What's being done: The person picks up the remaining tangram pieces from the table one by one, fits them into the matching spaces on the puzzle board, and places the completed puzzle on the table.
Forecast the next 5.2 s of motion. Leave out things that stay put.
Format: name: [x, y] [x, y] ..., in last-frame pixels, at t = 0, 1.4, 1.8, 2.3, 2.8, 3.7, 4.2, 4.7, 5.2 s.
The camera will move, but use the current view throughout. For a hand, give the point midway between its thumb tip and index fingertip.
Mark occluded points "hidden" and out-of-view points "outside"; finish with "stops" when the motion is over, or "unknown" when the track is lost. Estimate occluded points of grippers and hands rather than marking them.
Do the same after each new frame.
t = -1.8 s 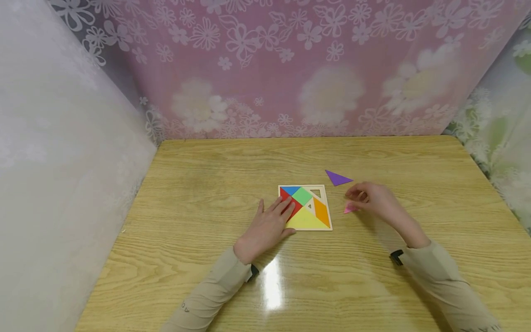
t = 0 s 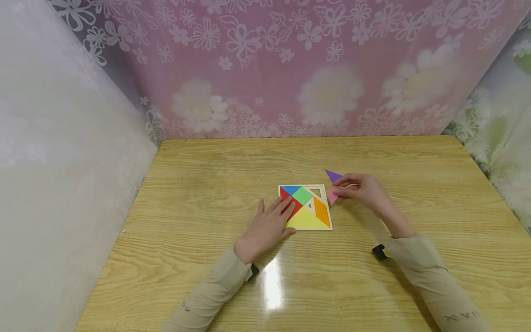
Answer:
small pink triangle tangram piece: [333, 196] [311, 207] stops
right hand: [339, 188] [316, 198] [316, 195] [329, 177] [339, 177] stops

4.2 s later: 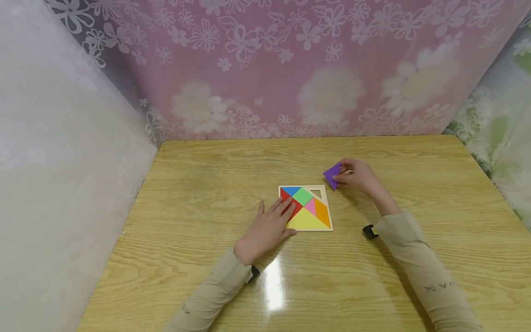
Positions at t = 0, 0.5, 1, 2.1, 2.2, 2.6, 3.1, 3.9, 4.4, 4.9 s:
purple triangle tangram piece: [332, 175] [330, 176] [331, 179] [329, 177] [327, 177] [322, 180] [319, 185] [317, 192] stops
right hand: [340, 174] [336, 174] [337, 175] [337, 170] [336, 171] [330, 177] [324, 183] [323, 190] [323, 189] [326, 185]

